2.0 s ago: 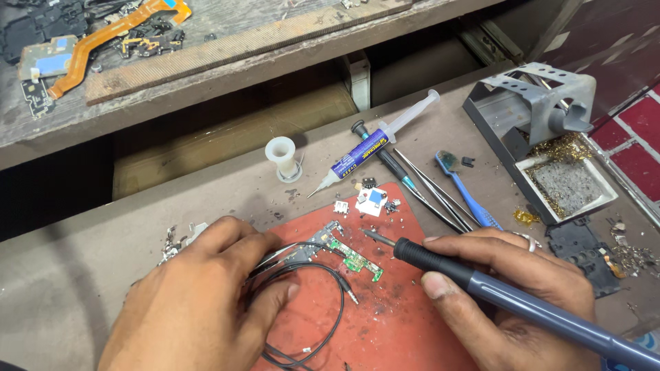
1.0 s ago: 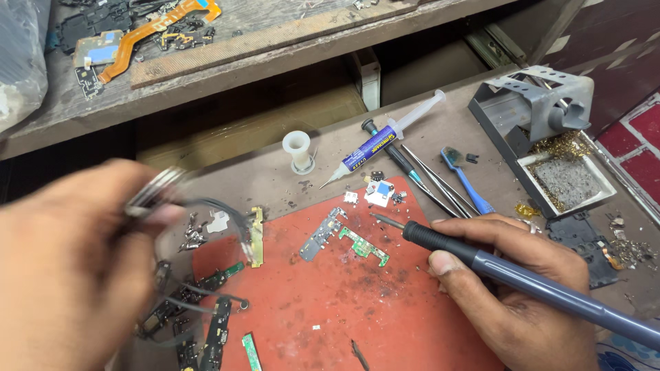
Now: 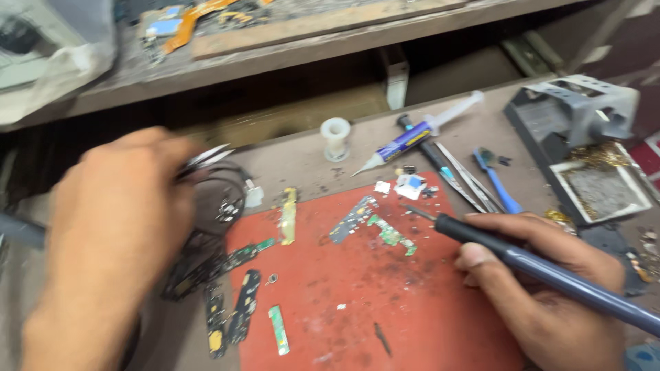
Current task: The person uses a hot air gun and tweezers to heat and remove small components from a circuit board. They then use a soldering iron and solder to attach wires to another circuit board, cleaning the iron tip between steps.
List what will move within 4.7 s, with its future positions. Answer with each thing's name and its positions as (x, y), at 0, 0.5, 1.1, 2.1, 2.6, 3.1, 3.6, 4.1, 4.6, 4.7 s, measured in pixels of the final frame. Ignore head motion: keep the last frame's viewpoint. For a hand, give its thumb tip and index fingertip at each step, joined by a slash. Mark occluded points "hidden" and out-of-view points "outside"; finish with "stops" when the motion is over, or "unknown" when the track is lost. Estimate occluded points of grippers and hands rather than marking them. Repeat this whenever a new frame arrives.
blue and black soldering iron: (536, 267) (541, 258) (555, 255) (554, 257) (561, 255) (560, 253) (555, 255) (556, 252) (568, 249) (579, 248)
pointed metal tweezers: (196, 165) (385, 218) (383, 226) (372, 206) (331, 170) (328, 153) (312, 159) (314, 152) (315, 153) (314, 162)
small green notched circuit board: (391, 235) (391, 235) (394, 230) (391, 208) stops
left hand: (186, 182)/(193, 155) (357, 218)/(383, 203) (365, 233)/(363, 209) (362, 219)/(372, 191) (351, 162)/(335, 143) (346, 157)/(343, 141) (331, 159)/(332, 130) (340, 158)/(327, 101) stops
right hand: (474, 251)/(468, 219) (476, 239)/(475, 214) (487, 234)/(484, 208) (493, 236)/(493, 206) (502, 232)/(500, 206) (501, 231)/(498, 205) (503, 228)/(494, 204) (509, 229)/(497, 208) (524, 229)/(508, 209) (546, 223)/(523, 208)

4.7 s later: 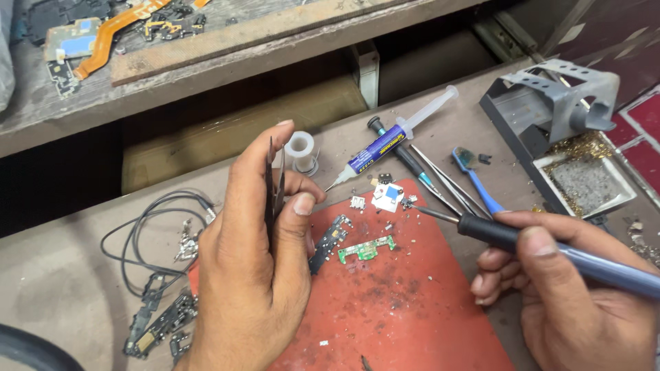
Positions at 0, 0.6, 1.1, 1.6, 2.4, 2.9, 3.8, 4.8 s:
blue and black soldering iron: (572, 258) outside outside outside outside outside outside (578, 132)
pointed metal tweezers: (274, 196) (413, 180) (577, 69) (563, 67) (566, 71) (566, 70) (570, 69) outside
left hand: (302, 189)/(282, 121) (415, 189)/(431, 125) (585, 83)/(583, 62) (574, 83)/(563, 73) (576, 83)/(567, 75) (572, 87)/(566, 78) (577, 85)/(567, 72) outside/(634, 105)
right hand: (536, 232)/(510, 215) outside outside outside (658, 176)/outside (655, 169)/outside outside (584, 237)/(595, 229)

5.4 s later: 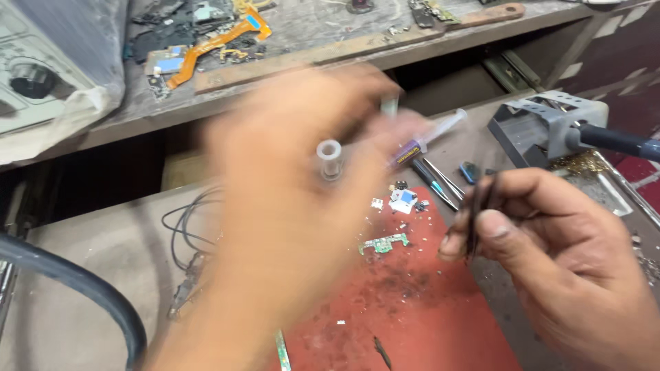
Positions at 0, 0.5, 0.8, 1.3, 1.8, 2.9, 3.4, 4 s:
pointed metal tweezers: (478, 211) (416, 171) (392, 172) (408, 179) (443, 184) (361, 130) (348, 143) (532, 216)
black hot air gun: hidden hidden hidden hidden hidden (294, 91) (292, 119) (234, 146)
left hand: (405, 140)/(382, 108) outside outside outside outside (253, 181)/(107, 57) (353, 170)/(192, 58) (289, 166)/(123, 83)
right hand: (489, 221)/(471, 188) (427, 195)/(409, 159) (402, 198)/(381, 163) (418, 200)/(401, 165) (458, 202)/(443, 171) (334, 180)/(321, 147) (333, 188)/(319, 134) (524, 187)/(480, 179)

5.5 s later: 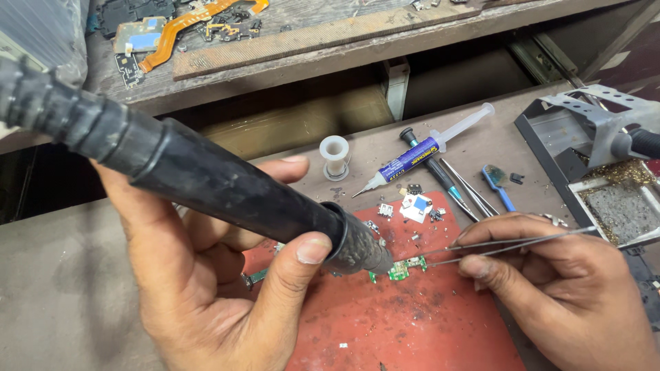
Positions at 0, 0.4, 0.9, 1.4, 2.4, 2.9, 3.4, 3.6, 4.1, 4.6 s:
pointed metal tweezers: (510, 244) (568, 233) (563, 198) (566, 199) (523, 190) (519, 193) (565, 190) (568, 194) (554, 275) (567, 276)
black hot air gun: (242, 196) (246, 196) (219, 198) (212, 196) (226, 197) (226, 197) (230, 199) (227, 198) (224, 196) (222, 198)
tiny dark electronic component: hidden hidden hidden hidden (437, 213) (437, 213) (452, 210) (458, 215) (447, 260) (447, 263)
left hand: (317, 229)/(110, 133) (315, 229)/(121, 134) (293, 226)/(83, 141) (288, 221)/(79, 141) (296, 222)/(95, 138) (298, 223)/(94, 137) (298, 227)/(100, 140) (301, 226)/(98, 137) (300, 227)/(95, 132) (304, 228)/(101, 133)
right hand: (477, 267)/(468, 244) (517, 245)/(516, 219) (522, 206)/(526, 186) (524, 209)/(532, 189) (484, 207)/(487, 181) (481, 208)/(481, 187) (525, 188)/(533, 194) (534, 189)/(542, 197) (503, 273)/(511, 262) (531, 274)/(549, 259)

